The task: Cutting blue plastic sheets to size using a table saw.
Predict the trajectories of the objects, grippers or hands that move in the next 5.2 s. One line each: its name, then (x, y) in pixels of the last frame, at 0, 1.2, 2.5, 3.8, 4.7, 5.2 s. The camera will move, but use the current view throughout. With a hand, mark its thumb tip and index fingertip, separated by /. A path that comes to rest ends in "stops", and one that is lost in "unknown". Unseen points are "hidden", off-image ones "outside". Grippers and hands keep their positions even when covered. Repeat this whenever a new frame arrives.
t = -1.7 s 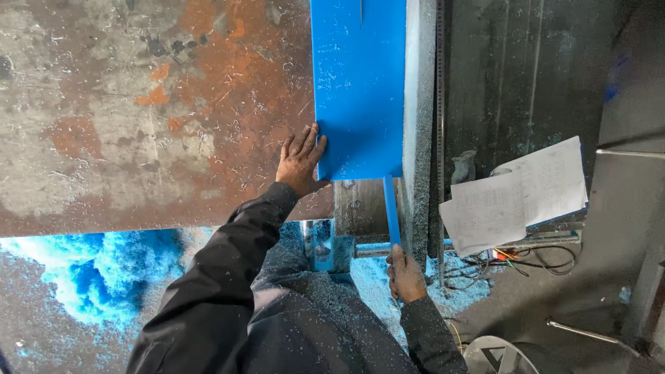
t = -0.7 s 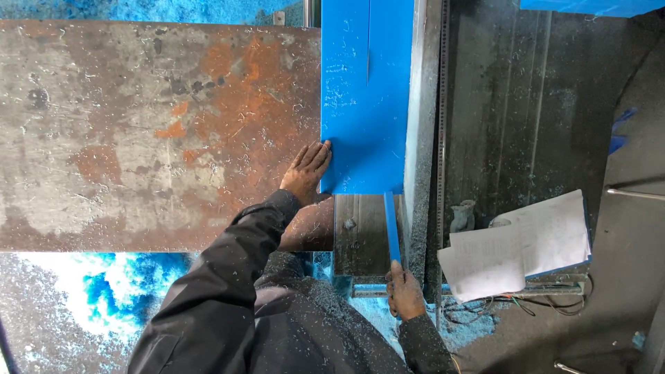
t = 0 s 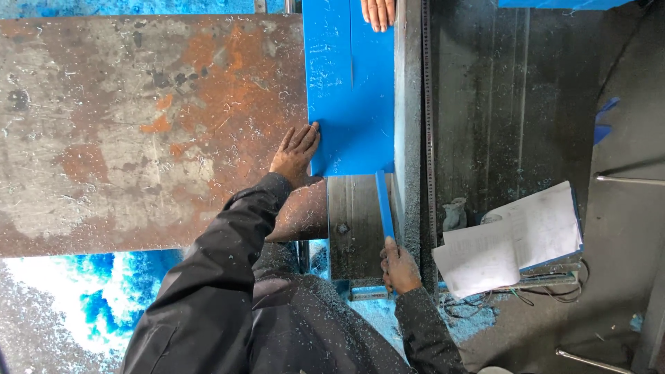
blue plastic push stick: (386, 214) (387, 166) (393, 200) (398, 299) (406, 326) (397, 327)
narrow blue plastic board: (350, 83) (351, 53) (274, 71) (347, 229) (379, 205) (372, 194)
rusty metal sliding table: (156, 133) (163, 123) (144, 134) (184, 181) stops
left hand: (321, 182)/(319, 133) (318, 136)/(318, 79) (284, 182)/(263, 142) (366, 277)/(330, 234) (377, 238)/(356, 214) (376, 266)/(388, 219)
right hand: (389, 240)/(382, 257) (389, 186)/(382, 206) (398, 230)/(386, 242) (399, 337)/(387, 339) (412, 363)/(401, 369) (406, 360)/(397, 373)

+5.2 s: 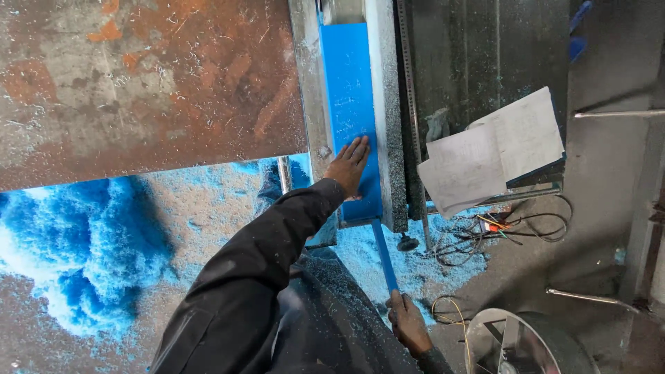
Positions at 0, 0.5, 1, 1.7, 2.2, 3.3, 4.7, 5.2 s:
blue plastic push stick: (386, 262) (383, 256) (381, 251) (379, 244) (377, 238) (375, 216) (377, 178) (376, 165)
narrow blue plastic board: (351, 122) (353, 120) (354, 116) (352, 107) (351, 99) (352, 73) (353, 33) (355, 13)
left hand: (360, 201)/(369, 148) (364, 195)/(371, 146) (364, 193)/(372, 141) (363, 162)/(371, 132) (362, 177)/(368, 128) (349, 178)/(336, 165) (263, 204)/(260, 203) (244, 70)/(238, 67)
right hand: (396, 292)/(388, 308) (390, 282)/(384, 300) (389, 280)/(382, 297) (385, 272)/(379, 289) (382, 266)/(376, 284) (380, 245)/(371, 257) (378, 204)/(371, 221) (379, 193)/(372, 211)

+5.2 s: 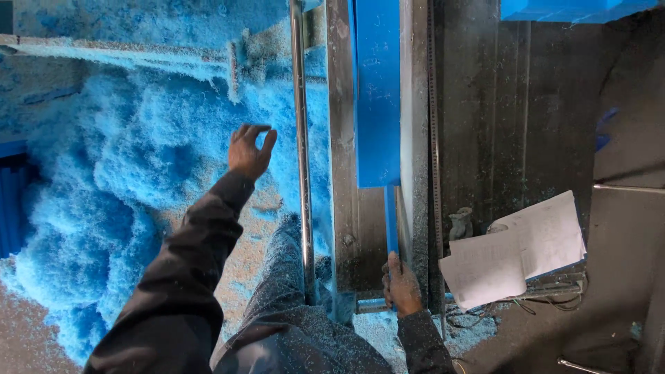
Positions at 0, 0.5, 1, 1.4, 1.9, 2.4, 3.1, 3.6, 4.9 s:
blue plastic push stick: (392, 226) (380, 228) (377, 209) (375, 196) (381, 191) (381, 166) (365, 59) (393, 140) (398, 186)
narrow blue plastic board: (378, 89) (365, 85) (367, 69) (365, 61) (362, 61) (359, 38) outside outside outside
thin blue plastic offcut strip: hidden hidden hidden hidden hidden hidden (309, 23) outside outside
left hand: (275, 135)/(268, 130) (342, 27)/(352, 1) (347, 33)/outside (343, 28)/outside (336, 27)/outside (333, 16)/outside outside outside outside
right hand: (393, 254)/(386, 270) (382, 257)/(373, 275) (376, 235)/(366, 256) (374, 221)/(367, 241) (379, 220)/(374, 236) (382, 191)/(377, 210) (365, 79)/(365, 105) (383, 166)/(369, 184) (379, 217)/(365, 220)

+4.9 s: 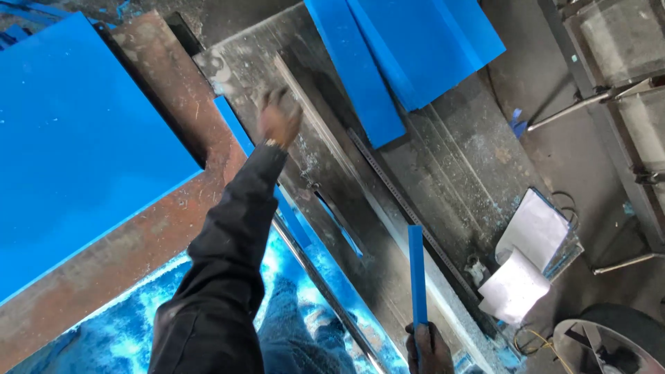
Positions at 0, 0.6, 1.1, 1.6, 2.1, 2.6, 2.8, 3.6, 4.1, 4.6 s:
blue plastic push stick: (418, 283) (417, 311) (361, 351) outside outside outside outside outside outside outside
thin blue plastic offcut strip: (245, 143) (250, 193) (178, 277) outside outside hidden hidden hidden hidden hidden
large blue plastic sheet: (73, 151) (73, 151) (73, 151) (73, 151) (73, 151) (73, 151) (73, 151) (73, 151) outside outside
rusty metal sliding table: (135, 234) (135, 234) (135, 234) (135, 234) (135, 234) (135, 234) (135, 234) outside outside outside
left hand: (300, 104)/(284, 88) (259, 216)/(242, 203) (177, 301)/(180, 289) outside outside outside outside outside outside outside
right hand: (422, 328)/(410, 333) (421, 358)/(408, 362) outside outside outside outside outside outside outside outside

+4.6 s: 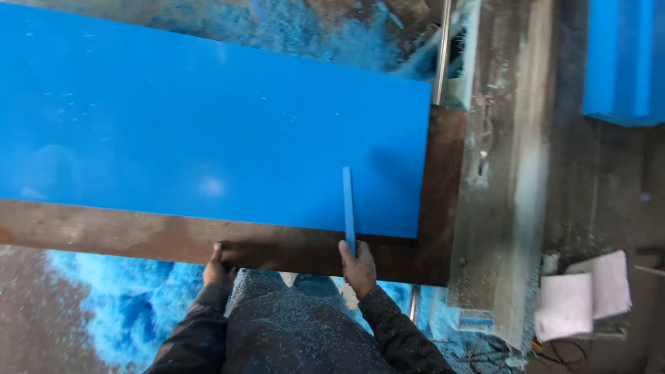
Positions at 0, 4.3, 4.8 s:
blue plastic push stick: (349, 212) (416, 312) (415, 311)
large blue plastic sheet: (203, 127) (335, 174) (332, 171)
rusty metal sliding table: (213, 241) (383, 221) (383, 221)
right hand: (342, 244)/(344, 248) (419, 290)/(438, 303) (417, 288)/(439, 308)

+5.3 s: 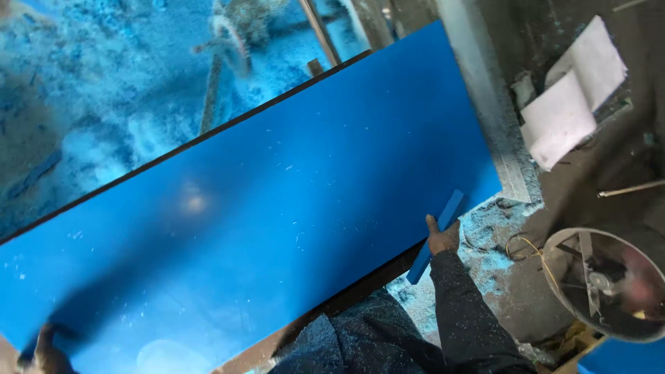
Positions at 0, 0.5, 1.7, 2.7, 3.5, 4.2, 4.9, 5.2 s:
blue plastic push stick: (435, 236) (445, 195) (434, 231) (525, 219) (517, 225) (512, 222) (509, 219) (507, 219)
large blue plastic sheet: (255, 213) (274, 173) (310, 191) (346, 199) (351, 188) (333, 189) (321, 190) (321, 189)
rusty metal sliding table: (338, 301) (338, 301) (338, 301) (483, 319) (486, 315) (473, 315) (472, 314) (467, 311)
right hand: (428, 216)/(459, 217) (429, 173)/(459, 169) (429, 212)/(427, 213) (536, 254)/(534, 242) (534, 254)/(534, 259) (528, 252)/(531, 249) (525, 250)/(531, 244) (523, 250)/(530, 243)

